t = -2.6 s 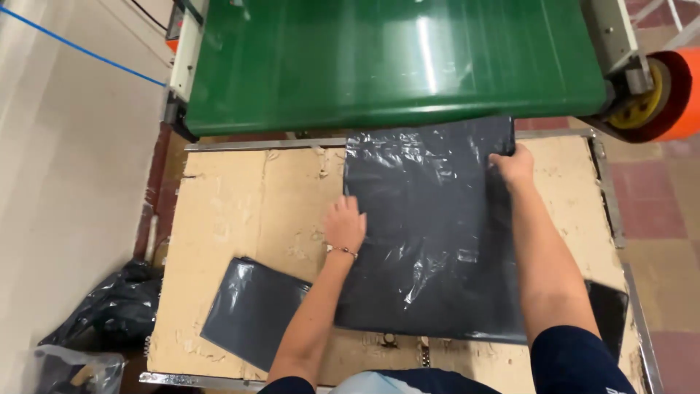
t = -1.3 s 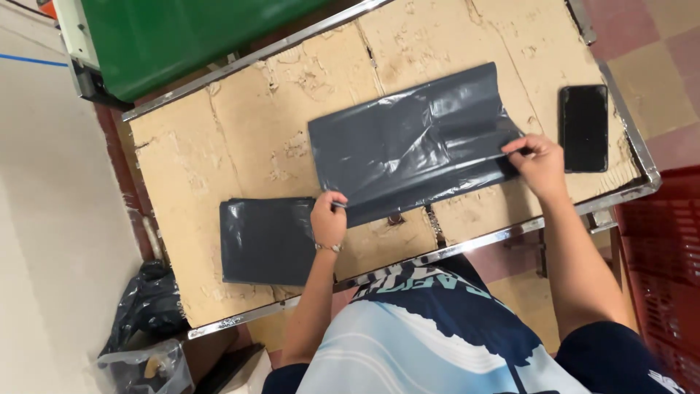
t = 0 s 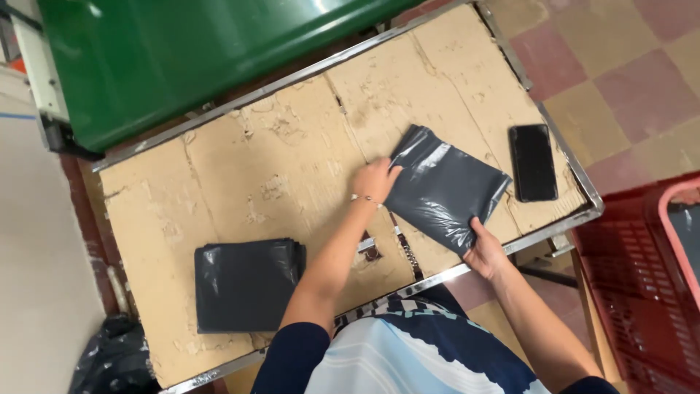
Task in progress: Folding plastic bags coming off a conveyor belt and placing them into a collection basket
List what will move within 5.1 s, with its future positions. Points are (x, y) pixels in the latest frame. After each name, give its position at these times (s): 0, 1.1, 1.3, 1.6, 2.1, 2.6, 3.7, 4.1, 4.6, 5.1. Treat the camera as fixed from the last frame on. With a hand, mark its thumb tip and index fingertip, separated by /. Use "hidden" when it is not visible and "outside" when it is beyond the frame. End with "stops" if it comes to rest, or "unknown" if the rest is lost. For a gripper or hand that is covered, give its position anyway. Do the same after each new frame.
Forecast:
dark gray plastic bag: (446, 192) (226, 296) (231, 289) (225, 295) (247, 299) (467, 310) outside outside outside hidden
dark gray plastic bag: (247, 286) hidden hidden hidden hidden (413, 299) hidden hidden hidden hidden
left hand: (402, 169)/(387, 170) (194, 282)/(188, 283) (196, 280)/(188, 283) (197, 277)/(184, 279) (215, 271)/(199, 262) (445, 296)/(448, 301) (555, 250)/(557, 235) (504, 253)/(499, 241) (382, 285)/(380, 275) (268, 290)/(267, 283)
right hand: (471, 214)/(458, 217) (271, 284)/(271, 277) (282, 271)/(282, 257) (279, 288)/(272, 262) (273, 321)/(257, 288) (483, 298)/(484, 268) (681, 284)/(681, 284) outside (520, 207)/(524, 197) (386, 195)/(389, 179)

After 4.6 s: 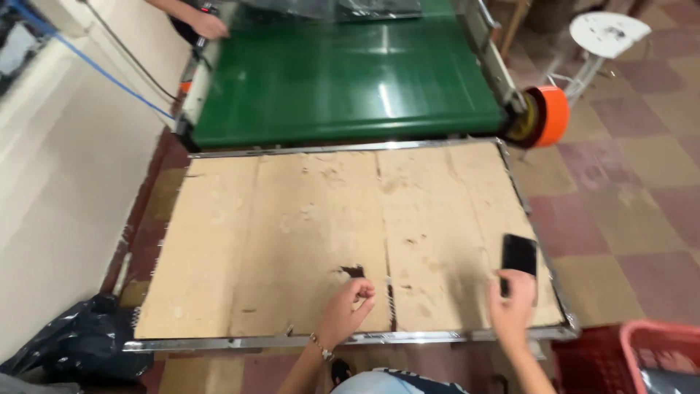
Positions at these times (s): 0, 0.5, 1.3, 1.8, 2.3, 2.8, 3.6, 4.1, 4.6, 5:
dark gray plastic bag: hidden outside outside outside outside (205, 38) (98, 189) (138, 154) (162, 160) (202, 149)
dark gray plastic bag: hidden outside outside outside outside (370, 94) (419, 171) stops
left hand: (372, 299)/(374, 292) (276, 287)/(278, 283) (264, 243)/(264, 245) (284, 195)/(285, 197) (273, 148)/(279, 153) (244, 177)/(253, 188) (190, 246)/(189, 254) (200, 264)/(187, 271) (230, 253)/(214, 248) (294, 225)/(280, 205)
right hand: (500, 281)/(505, 275) (398, 251)/(404, 241) (399, 252)/(405, 240) (398, 205)/(398, 203) (392, 145)/(386, 146) (399, 193)/(398, 194) (321, 284)/(328, 282) (327, 200)/(333, 202) (330, 217)/(340, 208) (305, 159)/(325, 147)

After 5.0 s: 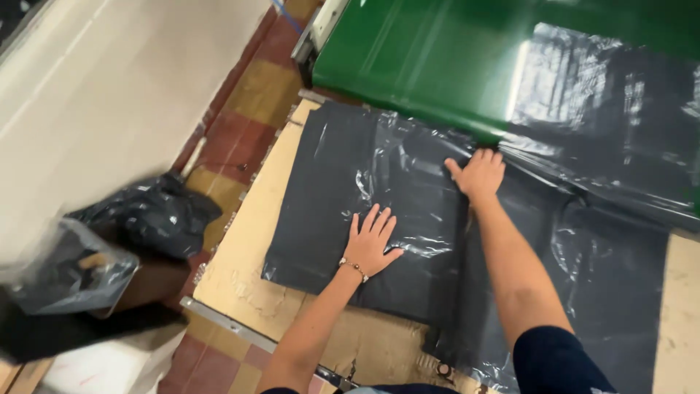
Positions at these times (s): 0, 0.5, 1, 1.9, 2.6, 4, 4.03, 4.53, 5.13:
dark gray plastic bag: (372, 208) (374, 202) (353, 257) (354, 289) (362, 308) (322, 290) stops
dark gray plastic bag: (591, 213) (591, 213) (591, 213) (591, 213) (591, 213) (542, 250) (544, 250) (573, 289) (525, 317)
left hand: (402, 251)/(394, 217) (333, 173)/(357, 178) (299, 192)/(293, 185) (300, 298)/(297, 295) (303, 277)/(300, 268) (462, 392)/(477, 348) outside/(479, 348) outside (459, 229)/(473, 232)
right hand: (446, 162)/(478, 154) (455, 174)/(472, 160) (425, 307)/(422, 294) (337, 319)/(338, 283) (405, 330)/(401, 325) (609, 379)/outside (611, 378)/(632, 393) outside outside

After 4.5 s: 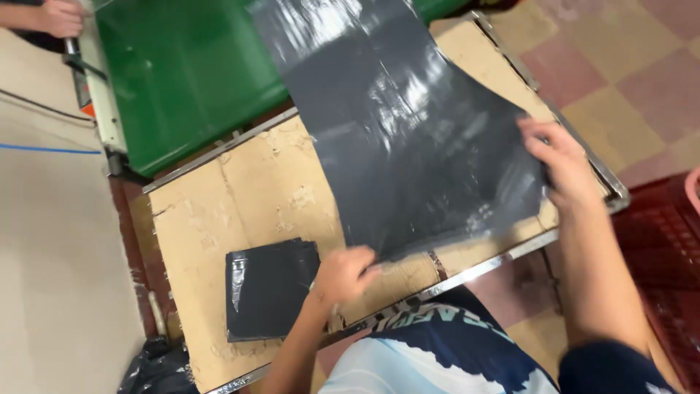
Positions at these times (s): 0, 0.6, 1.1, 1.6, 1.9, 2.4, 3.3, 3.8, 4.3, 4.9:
dark gray plastic bag: (405, 126) (400, 162) (390, 154) (385, 146) (384, 148) (397, 185) (436, 194) (448, 182) (438, 206) (250, 298)
left hand: (378, 263)/(364, 266) (266, 166)/(278, 159) (317, 159)/(308, 160) (326, 148)/(304, 142) (348, 150)/(361, 149) (319, 179)/(320, 180) (399, 185)/(411, 198) (416, 169)/(397, 170) (428, 180)/(428, 174) (213, 294)/(205, 294)
right hand: (528, 147)/(534, 123) (504, 102)/(513, 88) (417, 85)/(435, 67) (408, 73)/(431, 43) (414, 72)/(420, 63) (474, 180)/(465, 178) (456, 246)/(452, 248) (491, 217)/(485, 219) (494, 208)/(490, 204) (292, 281)/(291, 278)

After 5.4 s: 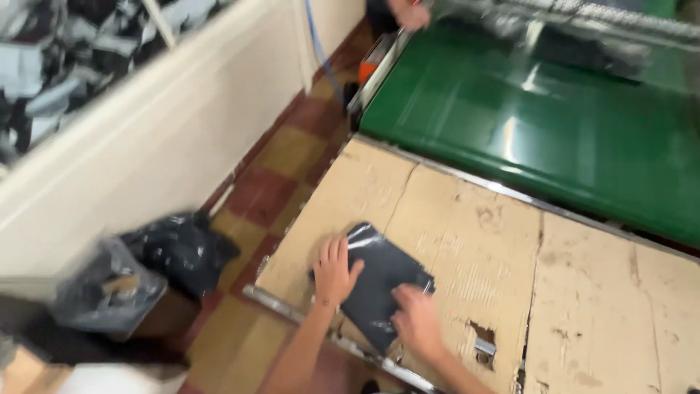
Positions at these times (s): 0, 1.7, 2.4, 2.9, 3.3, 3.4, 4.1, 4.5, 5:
dark gray plastic bag: (377, 282) hidden outside outside hidden hidden hidden hidden hidden
left hand: (360, 256)/(345, 236) outside outside outside outside (505, 369)/(511, 365) (400, 308)/(403, 300) (422, 277)/(422, 276) (442, 208)/(441, 208)
right hand: (394, 309)/(397, 287) outside outside unknown

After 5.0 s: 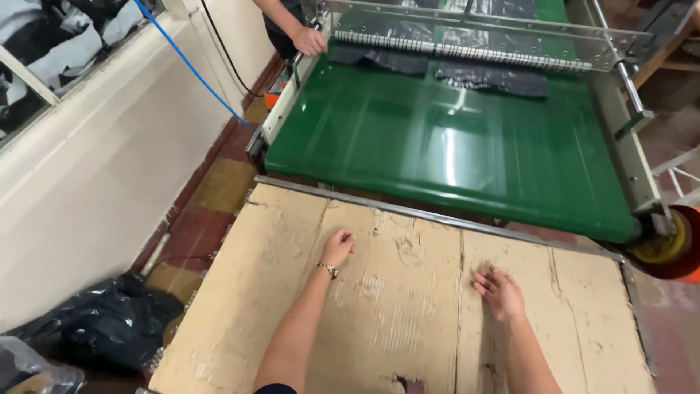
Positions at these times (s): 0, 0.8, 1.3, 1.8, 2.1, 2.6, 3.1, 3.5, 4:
dark gray plastic bag: (383, 38) (352, 138) (313, 252) (316, 290) (335, 269) (330, 275) (329, 281) (331, 283) (342, 321)
dark gray plastic bag: (490, 55) (500, 164) (504, 251) stops
left hand: (355, 238)/(355, 237) (311, 203)/(321, 214) (238, 366)/(242, 351) (251, 284)/(240, 287) (250, 315)/(231, 310) (239, 345)/(232, 350) (345, 303)/(333, 274) (344, 289)/(335, 270) (240, 263)/(267, 266)
right hand: (493, 269)/(490, 266) (492, 252)/(488, 255) (370, 347)/(386, 308) (392, 362)/(387, 345) (385, 269)/(391, 269) (395, 342)/(402, 339) (382, 245)/(402, 233) (371, 218)/(389, 213) (383, 330)/(385, 324)

